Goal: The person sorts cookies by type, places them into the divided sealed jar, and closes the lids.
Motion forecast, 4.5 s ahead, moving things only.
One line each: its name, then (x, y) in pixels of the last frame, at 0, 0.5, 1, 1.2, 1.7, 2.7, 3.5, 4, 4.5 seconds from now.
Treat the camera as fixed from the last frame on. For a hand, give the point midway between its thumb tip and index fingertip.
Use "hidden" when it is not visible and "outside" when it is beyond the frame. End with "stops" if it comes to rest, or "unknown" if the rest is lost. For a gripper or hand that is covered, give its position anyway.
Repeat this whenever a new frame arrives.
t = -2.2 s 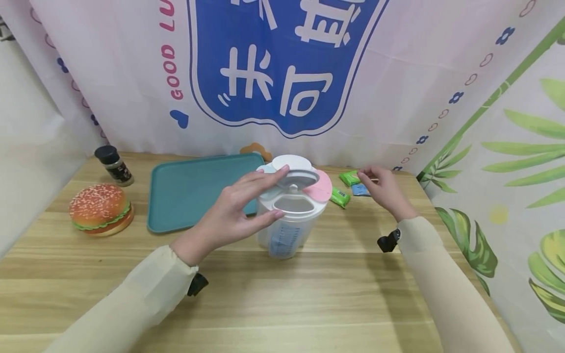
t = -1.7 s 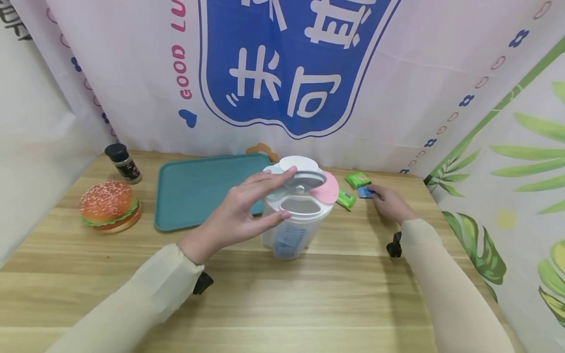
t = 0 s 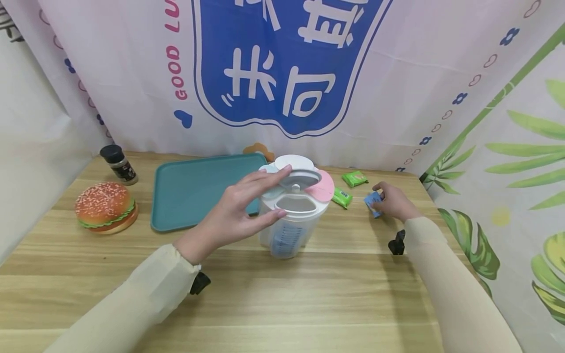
blue cookie packet: (373, 203) (374, 198) (373, 187) (369, 180) (359, 169) (310, 185) (297, 203) (295, 209) (289, 212)
right hand: (364, 197) (364, 190) (364, 177) (361, 171) (355, 158) (315, 179) (290, 205) (290, 210) (288, 211)

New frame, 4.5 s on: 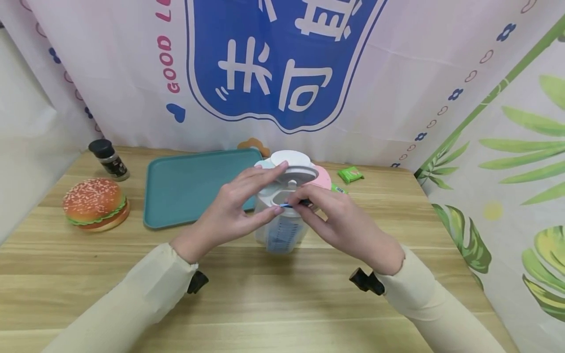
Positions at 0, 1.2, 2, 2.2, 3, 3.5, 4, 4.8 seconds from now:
left hand: (276, 189) (277, 189) (277, 190) (277, 192) (278, 204) (279, 207) (287, 207) (288, 206)
right hand: (285, 209) (285, 211) (336, 170) (334, 176) (329, 184) (326, 187) (318, 186) (324, 187)

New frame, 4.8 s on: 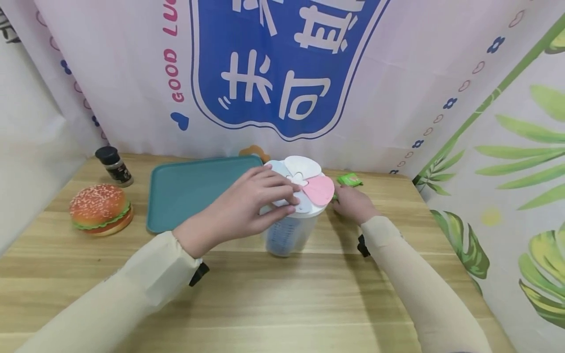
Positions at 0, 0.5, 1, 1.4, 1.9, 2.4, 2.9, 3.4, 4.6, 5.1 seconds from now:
green cookie packet: (335, 199) (350, 199) (357, 203) (358, 204) (360, 204) (360, 205) (359, 191) (359, 161) (307, 196) (301, 202)
left hand: (287, 210) (282, 209) (296, 209) (293, 210) (286, 207) (284, 204) (284, 200) (284, 191) (280, 183) (281, 183)
right hand: (323, 193) (336, 194) (342, 194) (341, 194) (346, 193) (346, 194) (348, 180) (353, 152) (305, 197) (300, 205)

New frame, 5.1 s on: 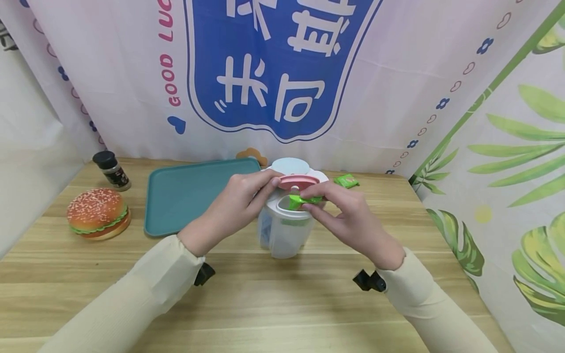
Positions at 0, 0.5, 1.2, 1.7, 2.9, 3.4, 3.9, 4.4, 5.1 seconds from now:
green cookie packet: (297, 202) (285, 243) stops
green cookie packet: (346, 180) (346, 180) (346, 180) (346, 180) (345, 188) (347, 190) (352, 202) (355, 186) (353, 152)
right hand: (295, 205) (297, 209) (347, 165) (342, 181) (340, 188) (339, 189) (340, 195) (347, 177) (353, 141)

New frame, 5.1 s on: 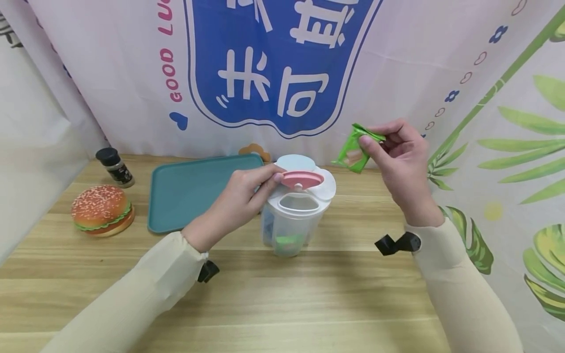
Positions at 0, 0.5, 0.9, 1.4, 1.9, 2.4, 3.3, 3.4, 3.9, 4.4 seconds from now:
green cookie packet: (358, 149) (316, 184) (301, 196) (295, 205) (291, 232) stops
left hand: (276, 180) (278, 180) (278, 180) (277, 181) (277, 180) (277, 181) (285, 188) (286, 190) (284, 200) (282, 203)
right hand: (357, 137) (315, 178) (299, 197) (296, 209) (298, 213) (315, 188) (308, 191) (308, 193) (308, 207) (308, 209)

